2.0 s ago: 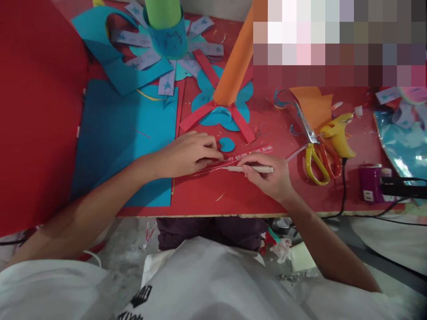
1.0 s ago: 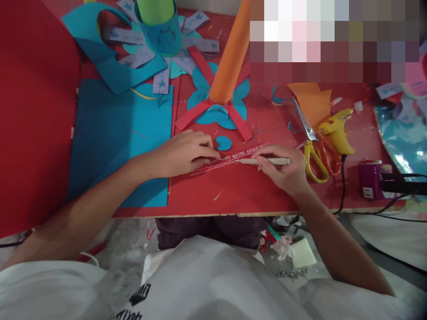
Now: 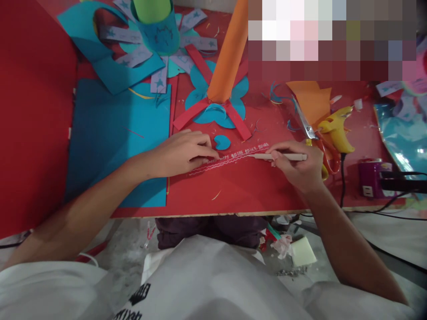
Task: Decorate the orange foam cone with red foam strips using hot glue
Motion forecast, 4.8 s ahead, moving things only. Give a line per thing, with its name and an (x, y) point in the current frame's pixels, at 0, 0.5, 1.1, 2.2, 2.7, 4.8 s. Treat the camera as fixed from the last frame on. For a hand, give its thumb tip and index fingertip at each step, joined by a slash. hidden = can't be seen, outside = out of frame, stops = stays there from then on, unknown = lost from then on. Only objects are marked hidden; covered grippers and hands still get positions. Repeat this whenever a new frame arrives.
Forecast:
white marker pen: (279, 156) (287, 154) (298, 153) (277, 117) (298, 108) (298, 108)
red foam strip with white writing: (228, 157) (228, 158) (229, 157) (229, 159) (230, 157) (243, 87)
left hand: (203, 155)/(219, 159) (203, 154)/(219, 159) (204, 154)/(219, 159) (205, 144)/(217, 146) (209, 177)/(212, 153) (212, 101)/(210, 109)
right hand: (271, 154)/(268, 155) (279, 152)/(276, 153) (290, 151)/(286, 153) (286, 132)/(268, 124) (264, 145)/(257, 142) unknown

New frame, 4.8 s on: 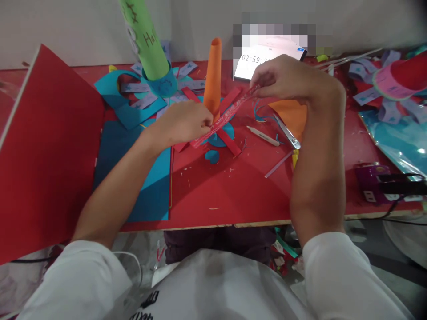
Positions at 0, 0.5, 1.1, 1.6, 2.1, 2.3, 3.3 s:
red foam strip with white writing: (225, 116) (212, 121) stops
left hand: (204, 128)/(203, 134) (191, 116)/(196, 117) (199, 106)/(201, 109) (197, 108)/(206, 95) (197, 107)/(207, 105) stops

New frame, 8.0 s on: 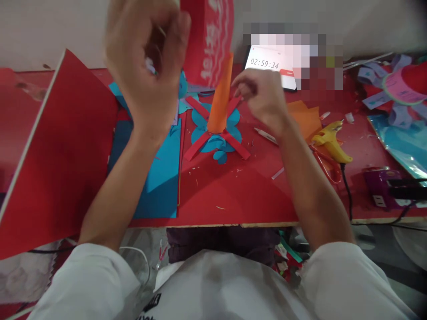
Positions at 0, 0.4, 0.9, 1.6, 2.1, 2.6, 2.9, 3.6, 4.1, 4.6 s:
red foam strip with white writing: (207, 40) (228, 146) (225, 140) (225, 134) (226, 135) (231, 136) stops
left hand: (204, 64)/(213, 63) (211, 144)/(215, 145) (211, 135)/(210, 140) (227, 141)/(219, 149) (226, 141)/(220, 146) (229, 144)/(220, 149) stops
right hand: (235, 89)/(229, 94) (245, 128)/(236, 148) (221, 147)/(227, 154) (226, 144)/(229, 149) (225, 144)/(229, 147) (232, 138)/(233, 144) (235, 137)/(234, 147) (230, 142)/(232, 148) (230, 142)/(232, 148) (234, 137)/(236, 146)

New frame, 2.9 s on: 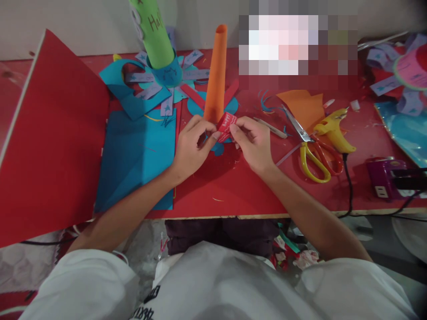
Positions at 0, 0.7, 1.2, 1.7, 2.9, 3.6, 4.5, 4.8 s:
red foam strip with white writing: (227, 125) (225, 127) (225, 127) (227, 126) (230, 137) (230, 145) (224, 129) (224, 130)
right hand: (229, 125)/(230, 138) (224, 131)/(227, 139) (224, 131)/(228, 139) (228, 126)/(232, 137) (243, 141)/(238, 146) (242, 142)/(239, 146) (227, 130)/(232, 140) (230, 127)/(232, 138)

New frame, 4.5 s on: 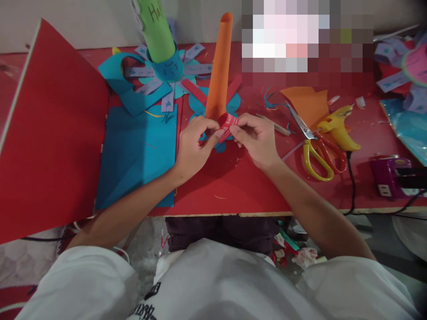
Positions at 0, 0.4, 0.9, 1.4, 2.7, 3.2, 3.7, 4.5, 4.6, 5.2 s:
yellow hot glue gun: (338, 124) (338, 124) (338, 124) (338, 124) (352, 109) hidden hidden (279, 127) (282, 119) (273, 128)
right hand: (230, 126)/(234, 136) (233, 123)/(234, 134) (237, 121)/(236, 133) (237, 121)/(236, 132) (342, 130)/(358, 113) unknown

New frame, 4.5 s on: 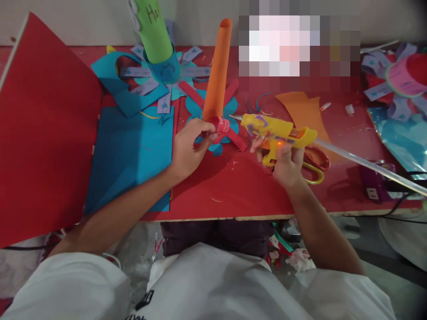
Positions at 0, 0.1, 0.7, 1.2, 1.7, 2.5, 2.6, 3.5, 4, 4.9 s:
yellow hot glue gun: (277, 133) (280, 126) (271, 135) (265, 140) (266, 140) (269, 139) (269, 139) (362, 148) (368, 137) (368, 137)
right hand: (283, 144)/(260, 151) (292, 132)/(260, 146) (273, 144)/(255, 150) (260, 148)/(253, 158) (264, 148)/(255, 158) (264, 146)/(258, 158) (265, 145)/(257, 159) (336, 162)/(342, 161) (297, 117)/(287, 131) (227, 111)/(235, 126)

